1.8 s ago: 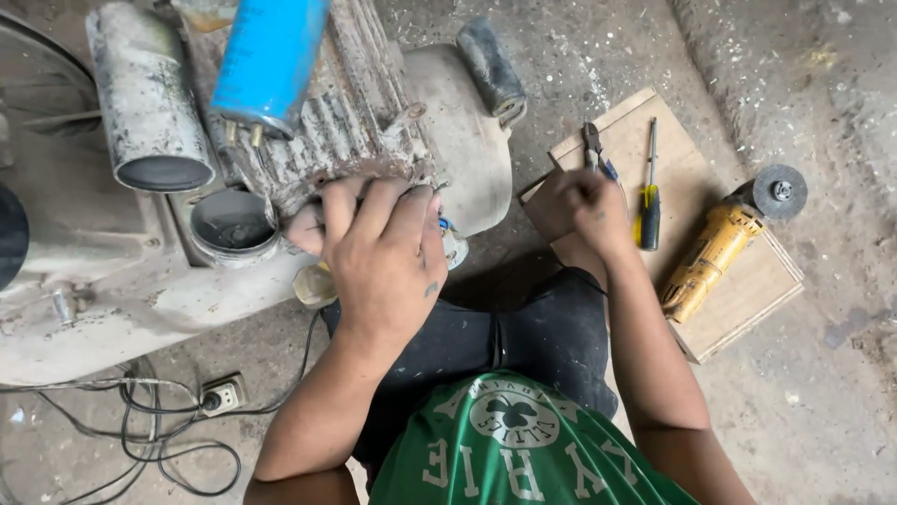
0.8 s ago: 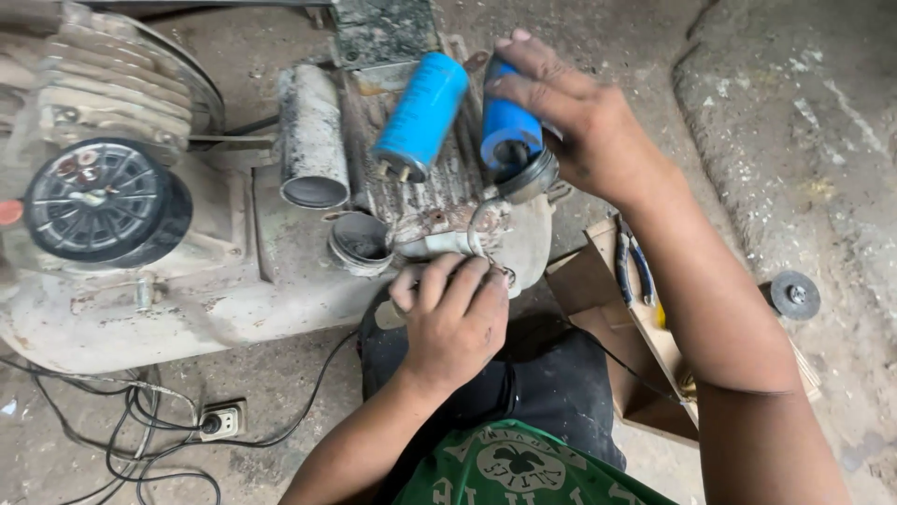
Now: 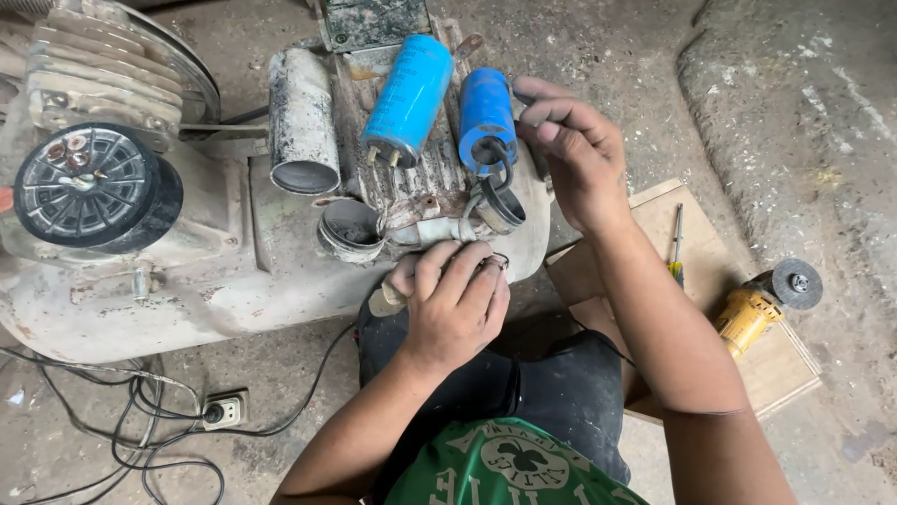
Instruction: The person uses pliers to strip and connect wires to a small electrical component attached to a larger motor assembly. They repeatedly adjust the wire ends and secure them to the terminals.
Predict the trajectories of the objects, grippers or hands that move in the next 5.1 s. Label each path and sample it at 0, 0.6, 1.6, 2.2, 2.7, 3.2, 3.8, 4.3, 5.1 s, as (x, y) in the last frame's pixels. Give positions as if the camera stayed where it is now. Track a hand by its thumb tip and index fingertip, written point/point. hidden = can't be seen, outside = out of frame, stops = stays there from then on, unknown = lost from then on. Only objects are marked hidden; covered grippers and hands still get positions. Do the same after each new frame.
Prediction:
blue-handled cutting pliers: (631, 244) (631, 244) (631, 244) (631, 244) (631, 244) (630, 236) (654, 235) (558, 306) (544, 300)
thin motor lead wires: (499, 260) (495, 258) (500, 246) (506, 240) (508, 243) (507, 240) (508, 247) stops
left hand: (499, 264)/(496, 274) (501, 265)/(500, 262) (481, 252)/(487, 245) (491, 253)/(492, 247) (498, 254)/(495, 250) (489, 248)/(501, 244) stops
right hand: (544, 132)/(527, 120) (503, 281)/(506, 257) (514, 246)/(503, 247) (516, 246)/(511, 245) (519, 248)/(512, 246) (627, 246)/(655, 239) (628, 269)/(627, 276) (531, 331)/(538, 332) (529, 331)/(544, 324)

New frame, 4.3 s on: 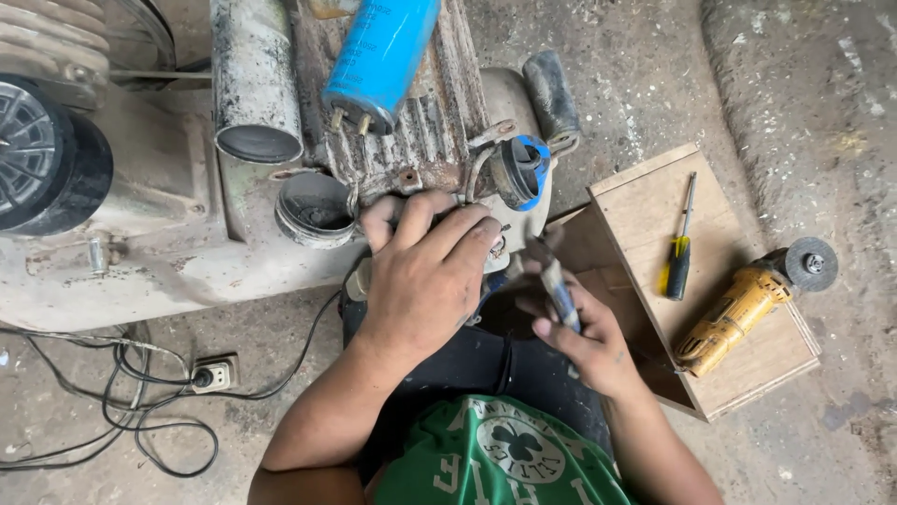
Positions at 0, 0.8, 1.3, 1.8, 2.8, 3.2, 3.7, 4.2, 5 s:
blue-handled cutting pliers: (556, 292) (540, 285) (538, 282) (537, 277) (536, 234) (541, 233) (543, 235) (538, 227) (529, 256)
dark blue capacitor with wire leads: (530, 171) (530, 171) (530, 171) (530, 171) (497, 281) (488, 296) (502, 301) (489, 313) hidden
round grey capacitor end cap: (513, 173) (513, 173) (513, 173) (513, 173) (500, 256) (497, 262) (503, 273) (508, 282) hidden
thin motor lead wires: (499, 241) (502, 233) (500, 231) (497, 231) (503, 242) (499, 243) (508, 244) (518, 244) (502, 204)
left hand: (488, 233)/(496, 229) (484, 229)/(491, 229) (483, 231)/(491, 227) (484, 233)/(491, 229) (493, 229)/(502, 228) (509, 213)/(494, 211) (560, 291)/(558, 215) (504, 215)/(497, 207) (492, 212)/(494, 208)
right hand: (526, 320)/(534, 319) (524, 320)/(540, 310) (522, 312)/(554, 320) (508, 302)/(537, 314) (504, 261)/(506, 248) (503, 260)/(509, 249) (529, 270)/(509, 248) (507, 253)/(505, 248) (507, 282)/(531, 271)

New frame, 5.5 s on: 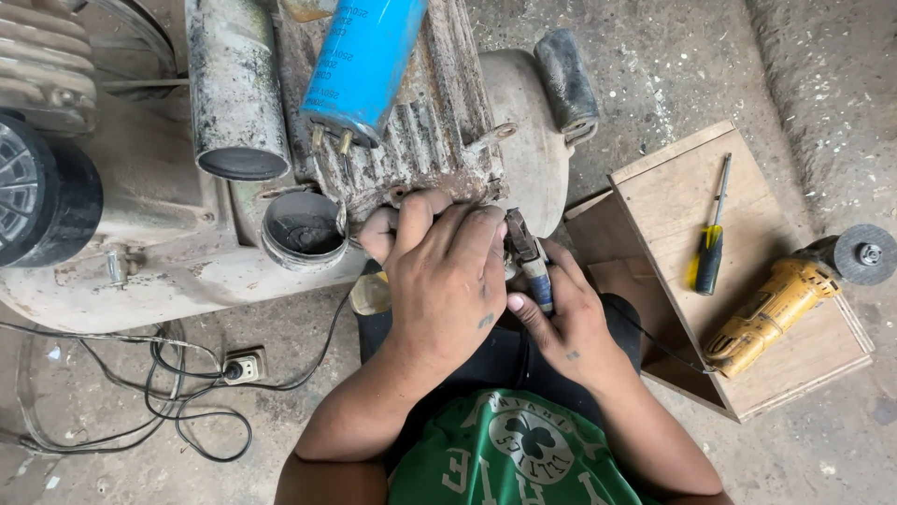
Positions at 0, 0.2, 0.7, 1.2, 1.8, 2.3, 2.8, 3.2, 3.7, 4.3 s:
blue-handled cutting pliers: (533, 267) (532, 267) (538, 267) (541, 265) (620, 233) (643, 216) (630, 223) (628, 225) (635, 226) (634, 239)
thin motor lead wires: (503, 213) (503, 216) (504, 218) (505, 216) (515, 213) (523, 211) (524, 218) (528, 217) stops
left hand: (495, 220)/(503, 222) (491, 218)/(501, 219) (489, 219)/(502, 218) (492, 217)/(501, 217) (481, 228)/(493, 231) (495, 218)/(505, 222) (499, 214)/(507, 227) (507, 215)/(511, 224) (513, 216)/(513, 226) (513, 210)/(514, 224)
right hand: (508, 294)/(520, 281) (510, 295)/(520, 278) (517, 293)/(531, 280) (513, 287)/(549, 285) (602, 265)/(595, 275) (665, 204)/(689, 198) (705, 216)/(686, 191) (692, 227)/(674, 184) (704, 213)/(692, 208) (650, 264)/(674, 237)

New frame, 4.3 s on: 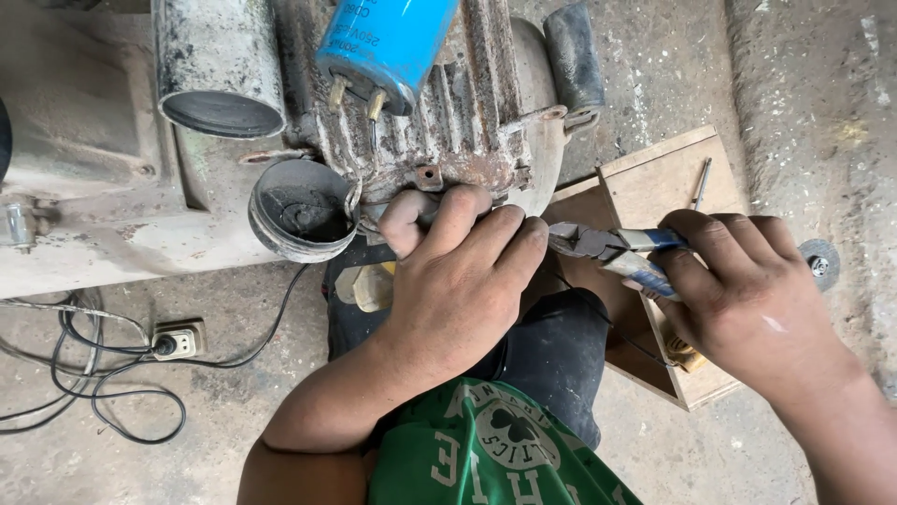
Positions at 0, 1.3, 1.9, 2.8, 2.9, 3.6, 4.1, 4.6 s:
blue-handled cutting pliers: (634, 254) (639, 259) (637, 262) (567, 280) (559, 283) (594, 239) (590, 192) (592, 163)
thin motor lead wires: (549, 231) (551, 234) (549, 235) (537, 225) (534, 225) (530, 234) hidden hidden
left hand: (528, 220)/(528, 235) (514, 221)/(532, 234) (520, 223)/(530, 235) (506, 217)/(520, 226) (508, 218)/(519, 226) (513, 231)/(517, 228) stops
right hand: (648, 282)/(676, 257) (689, 263)/(696, 266) (666, 271)/(686, 266) (544, 307)/(575, 325) (534, 312)/(554, 331) (529, 252)/(539, 232) (546, 226)/(541, 224) (557, 211)/(545, 220)

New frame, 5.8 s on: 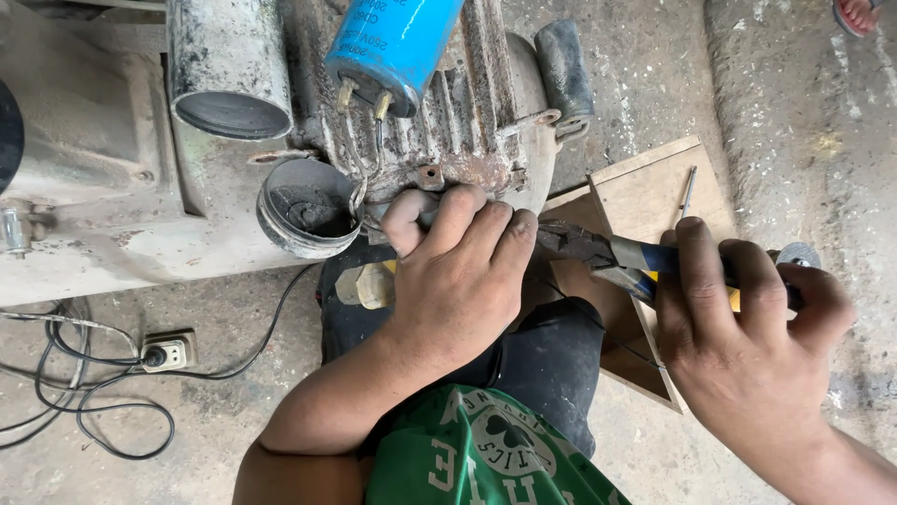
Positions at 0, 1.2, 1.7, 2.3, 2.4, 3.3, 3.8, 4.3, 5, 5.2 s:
blue-handled cutting pliers: (631, 262) (567, 291) (565, 281) (562, 275) (560, 275) (551, 278) (559, 280) (554, 279) (581, 287) (582, 286)
thin motor lead wires: (540, 227) (539, 219) (532, 219) (528, 218) (524, 220) (517, 224) (522, 220) (526, 233) stops
left hand: (507, 217)/(521, 232) (512, 217)/(516, 231) (512, 221)/(518, 224) (533, 243)/(508, 221) (527, 240)/(507, 219) (548, 253)/(501, 243) (523, 250)/(506, 247) (522, 231)/(509, 244) (520, 235)/(513, 254) (524, 236)/(515, 254)
right hand: (681, 273)/(676, 244) (548, 346)/(543, 319) (541, 328)/(545, 309) (545, 317)/(548, 303) (544, 318)/(544, 305) (522, 308)/(520, 306) (519, 300)/(523, 307) (512, 302)/(512, 317) (549, 328)/(558, 277) (554, 327)/(571, 283)

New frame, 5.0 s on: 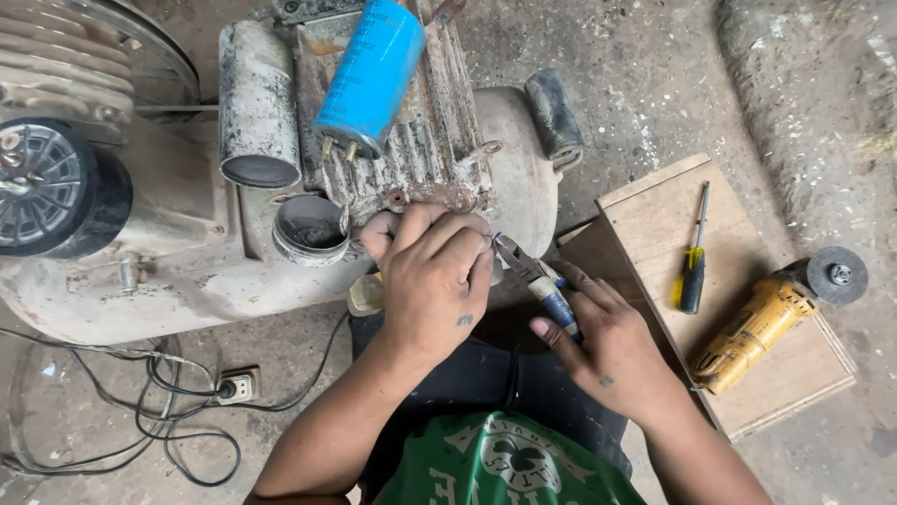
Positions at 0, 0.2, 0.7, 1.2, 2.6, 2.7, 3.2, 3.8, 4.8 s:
blue-handled cutting pliers: (544, 283) (546, 283) (540, 277) (534, 279) (562, 250) (575, 239) (659, 221) (665, 273) (665, 273)
yellow and black screwdriver: (695, 257) (695, 257) (695, 257) (695, 257) (695, 257) (695, 257) (700, 230) (734, 296) (734, 296)
left hand: (485, 241)/(481, 258) (488, 242)/(483, 258) (502, 254)/(488, 230) (504, 264)/(478, 246) (502, 246)/(485, 261) (499, 249)/(483, 262) (502, 240)/(487, 254) (498, 241)/(497, 244) (481, 243)/(477, 230)
right hand: (536, 329)/(544, 284) (540, 328)/(556, 289) (522, 314)/(552, 311) (523, 308)/(548, 313) (546, 274)/(542, 285) (544, 270)/(546, 258) (640, 246)/(664, 245) (487, 255)/(482, 251) (484, 254)/(482, 254)

